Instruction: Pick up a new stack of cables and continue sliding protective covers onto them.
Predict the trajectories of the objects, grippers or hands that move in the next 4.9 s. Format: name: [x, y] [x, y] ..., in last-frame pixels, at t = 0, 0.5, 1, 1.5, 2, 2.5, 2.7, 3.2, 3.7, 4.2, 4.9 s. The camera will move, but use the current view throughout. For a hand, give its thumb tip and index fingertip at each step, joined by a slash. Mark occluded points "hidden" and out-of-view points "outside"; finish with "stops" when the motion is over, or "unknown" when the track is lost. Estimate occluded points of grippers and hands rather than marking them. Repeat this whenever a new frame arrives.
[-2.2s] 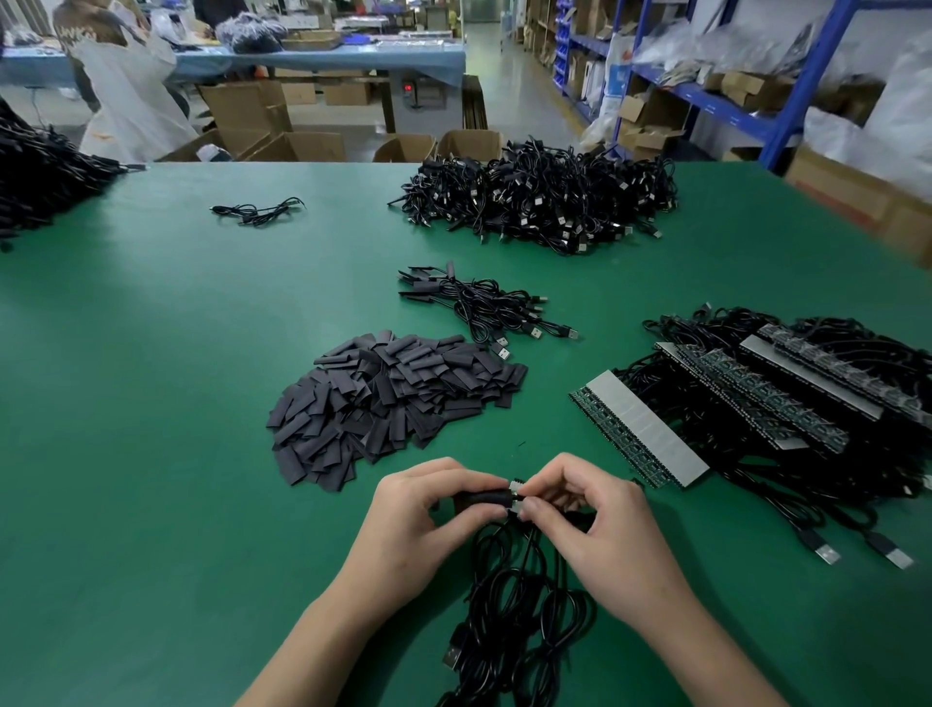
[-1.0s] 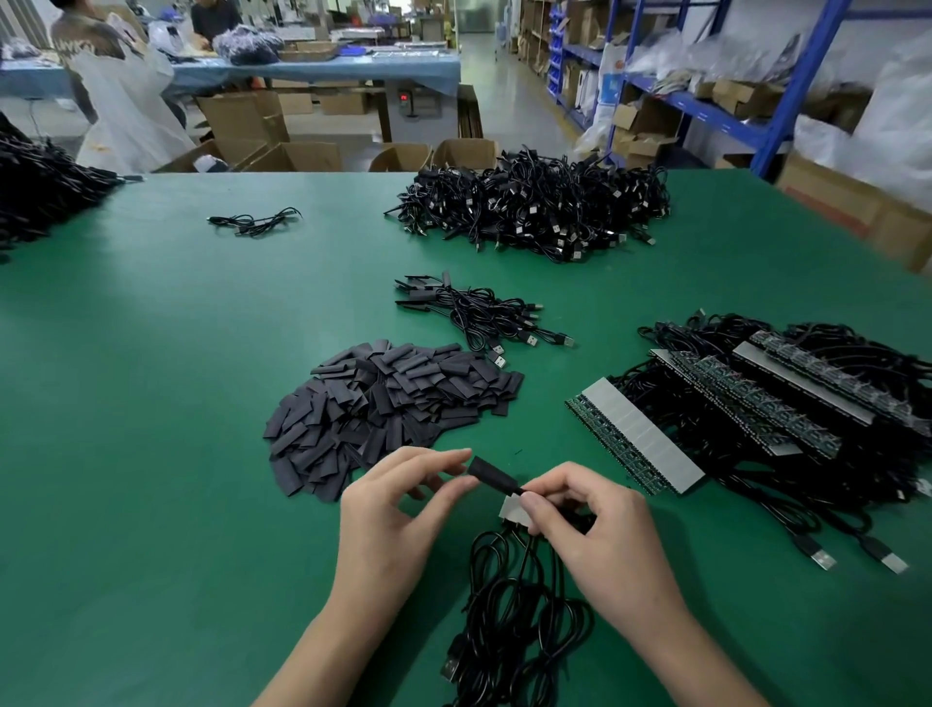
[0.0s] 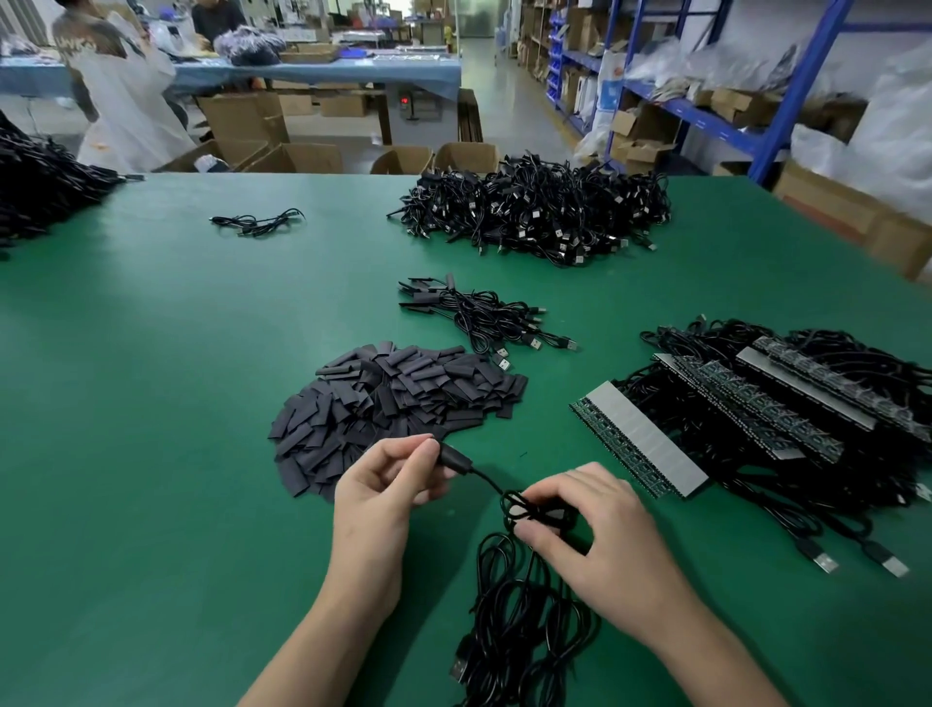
bunch of black USB cables joined by a circuit board strip: [524, 620] [524, 620] [524, 621] [521, 621] [520, 637] [519, 645] [517, 645] [512, 645] [521, 649] stops
bundled black USB cable: [542, 512] [542, 427] [484, 329] hidden hidden hidden hidden hidden hidden hidden hidden
left hand: [432, 449]/[437, 446] [502, 497]/[496, 461] [522, 527]/[517, 486] [515, 514]/[517, 478] [513, 496]/[501, 536] [510, 499]/[478, 540] [511, 499]/[481, 539] [512, 494]/[506, 556] [509, 487]/[530, 572] [506, 487]/[524, 577] [505, 489]/[519, 579]
right hand: [519, 525]/[519, 511] [537, 433]/[550, 439] [479, 352]/[487, 349] [525, 497]/[521, 503] [504, 515]/[513, 537] [500, 523]/[514, 544] [499, 522]/[515, 546] [500, 510]/[514, 540] [504, 517]/[510, 539] [503, 519]/[504, 541] [499, 519]/[501, 543]

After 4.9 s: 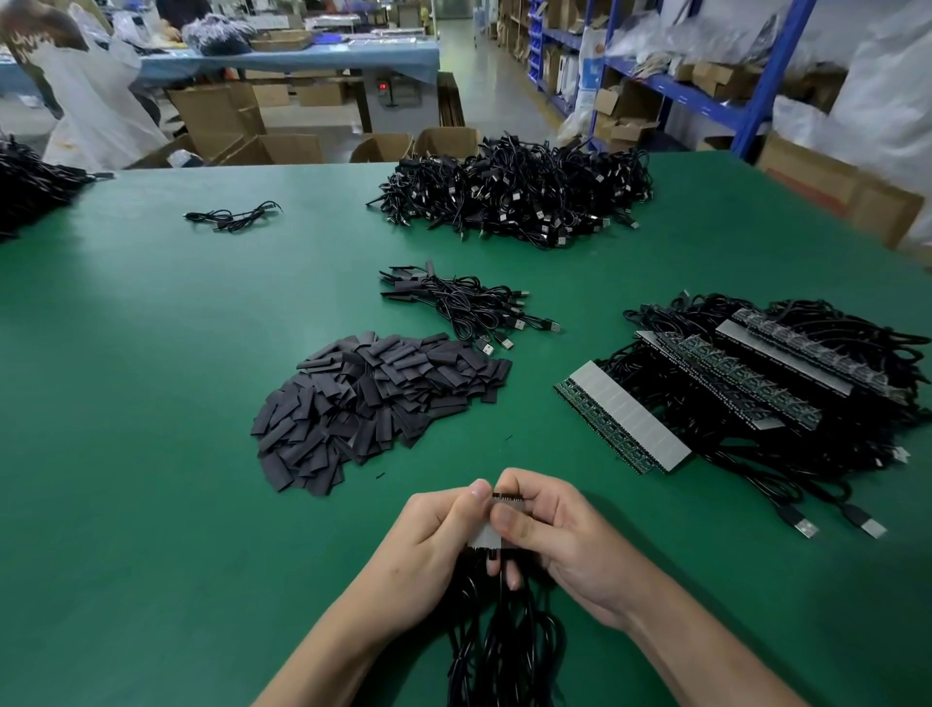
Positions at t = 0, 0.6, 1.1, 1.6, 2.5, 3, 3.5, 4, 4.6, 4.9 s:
bunch of black USB cables joined by a circuit board strip: [504, 633] [505, 622] [503, 621] [497, 628] [492, 632] [490, 639] [495, 630] [533, 616] stops
bundled black USB cable: hidden hidden hidden hidden hidden hidden hidden [489, 607] [531, 600] [628, 547]
bundled black USB cable: hidden hidden hidden hidden hidden hidden hidden [444, 615] [480, 619] [480, 619]
left hand: [485, 472]/[501, 560] [484, 478]/[469, 521] [482, 479]/[462, 517] [480, 475]/[467, 526] [482, 476]/[490, 539] [484, 476]/[492, 532] [487, 468]/[486, 528] [469, 477]/[438, 517] [403, 454]/[404, 437] [412, 458]/[415, 421]
right hand: [480, 502]/[484, 526] [487, 493]/[496, 517] [489, 499]/[497, 492] [477, 505]/[498, 540] [478, 500]/[499, 536] [475, 503]/[495, 534] [475, 499]/[492, 532] [490, 498]/[491, 526] [609, 451]/[579, 491] [599, 389]/[593, 449]

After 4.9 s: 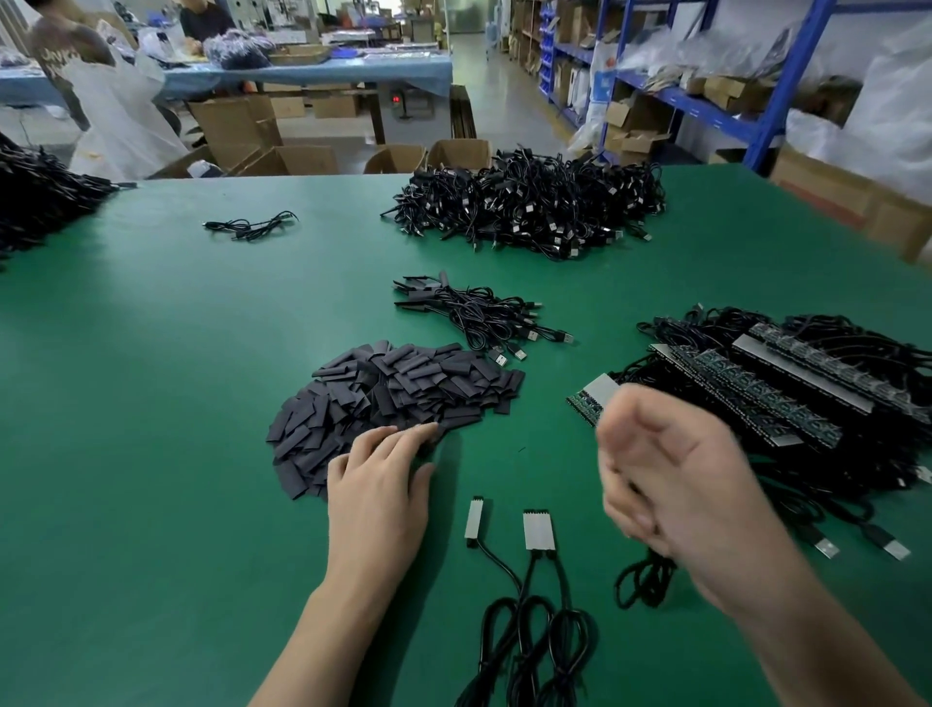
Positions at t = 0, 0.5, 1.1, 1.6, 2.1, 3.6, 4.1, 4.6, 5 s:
bundled black USB cable: [651, 568] [592, 592] [596, 606] [597, 605] [606, 632] [608, 606] stops
dark gray protective sleeve: hidden [422, 455] [497, 494] [528, 490] [511, 508] [514, 498] stops
left hand: [425, 469]/[429, 432] [432, 468]/[428, 439] [514, 512]/[502, 462] [536, 529]/[516, 448] [519, 515]/[520, 499] [499, 489]/[509, 481] [519, 509]/[518, 484] stops
right hand: [621, 407]/[613, 467] [522, 493]/[495, 488] [515, 500]/[508, 517] [519, 498]/[508, 496] [509, 526]/[507, 507] [532, 493]/[539, 514] [532, 496]/[529, 512] stops

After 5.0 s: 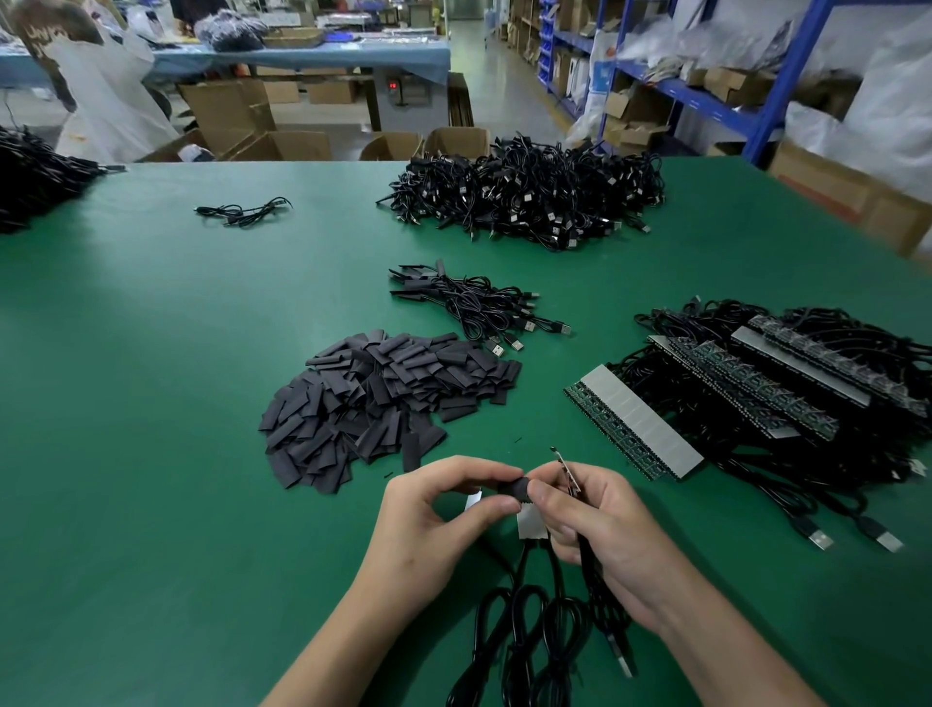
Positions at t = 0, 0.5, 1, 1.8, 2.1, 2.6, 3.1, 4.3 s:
left hand: [517, 499]/[519, 469] [514, 497]/[516, 468] [514, 499]/[516, 474] [513, 504]/[517, 481] [516, 505]/[515, 480] [516, 497]/[517, 474] [518, 501]/[518, 475] [515, 512]/[520, 490]

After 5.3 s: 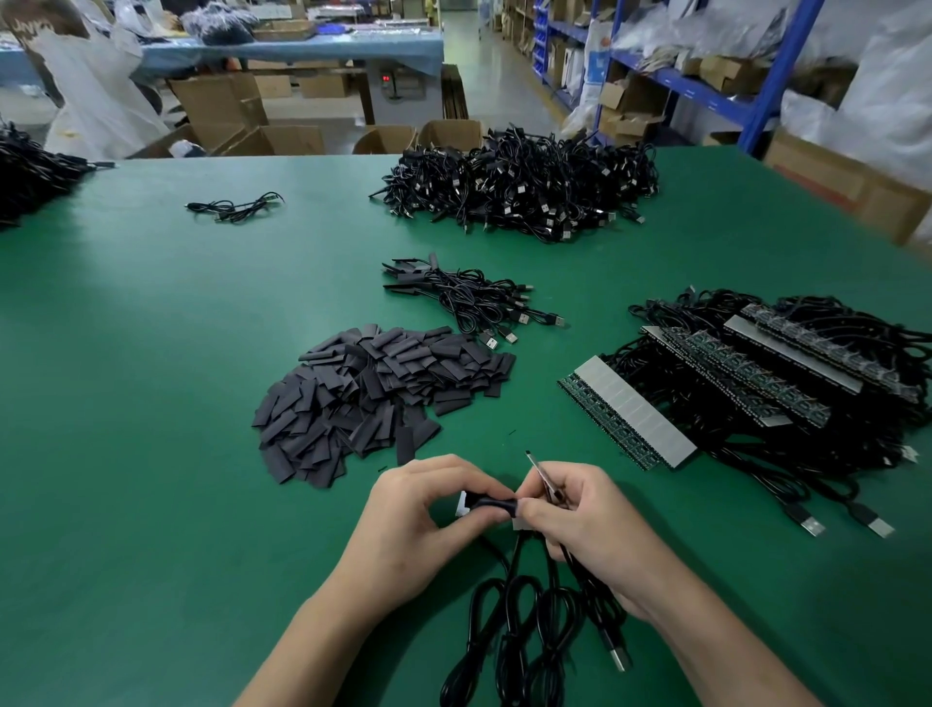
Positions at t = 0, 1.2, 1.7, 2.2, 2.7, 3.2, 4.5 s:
dark gray protective sleeve: [492, 503] [471, 470] [470, 480] [470, 493] [473, 494] [483, 501] [487, 496]
left hand: [504, 509]/[508, 498] [483, 481]/[487, 457] [482, 488]/[484, 469] [485, 504]/[488, 484] [486, 504]/[489, 481] [495, 509]/[498, 490] [499, 501]/[501, 480]
right hand: [514, 510]/[522, 522] [522, 480]/[520, 484] [514, 489]/[514, 493] [519, 495]/[513, 499] [513, 496]/[513, 498] [516, 492]/[512, 485] [512, 488]/[517, 520]

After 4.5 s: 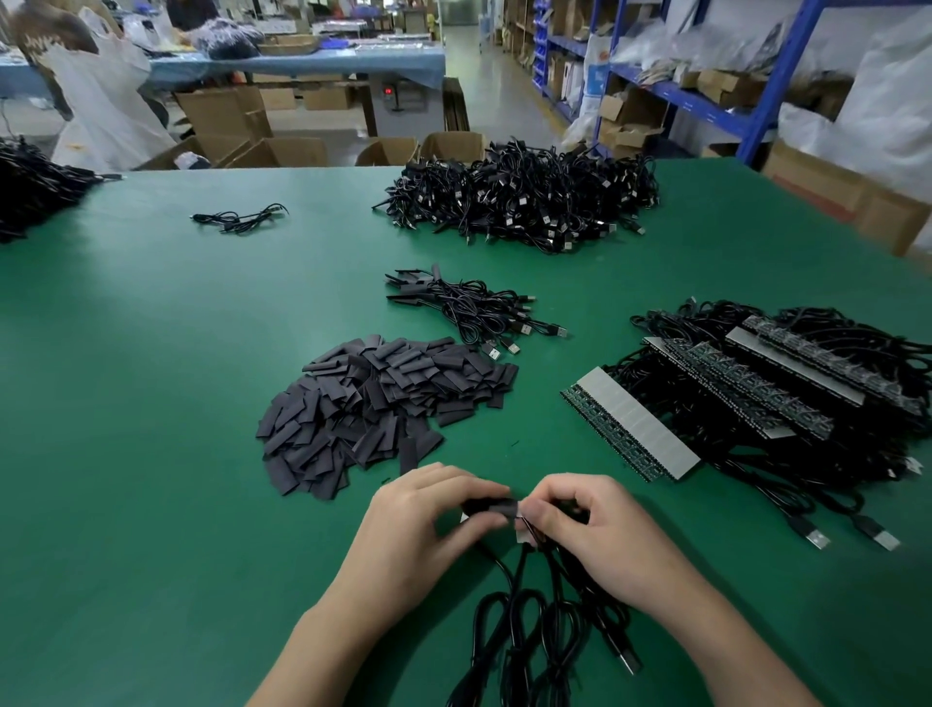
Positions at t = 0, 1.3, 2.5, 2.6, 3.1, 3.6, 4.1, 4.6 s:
bundled black USB cable: [594, 598] [593, 590] [585, 589] [585, 588] [583, 585] [571, 575] [579, 511] [507, 241]
dark gray protective sleeve: [492, 509] [502, 513] [504, 487] [504, 486] [505, 487] [488, 482] [520, 423] [464, 216]
left hand: [504, 513]/[506, 493] [500, 517]/[503, 489] [483, 489]/[484, 469] [481, 486]/[485, 468] [481, 479]/[490, 471] [465, 465]/[470, 462] [449, 450]/[453, 436] [504, 523]/[484, 478]
right hand: [517, 501]/[522, 533] [524, 507]/[514, 509] [520, 500]/[513, 502] [522, 497]/[515, 507] [519, 501]/[511, 504] [513, 531]/[507, 497] [537, 486]/[534, 455] [467, 242]/[483, 183]

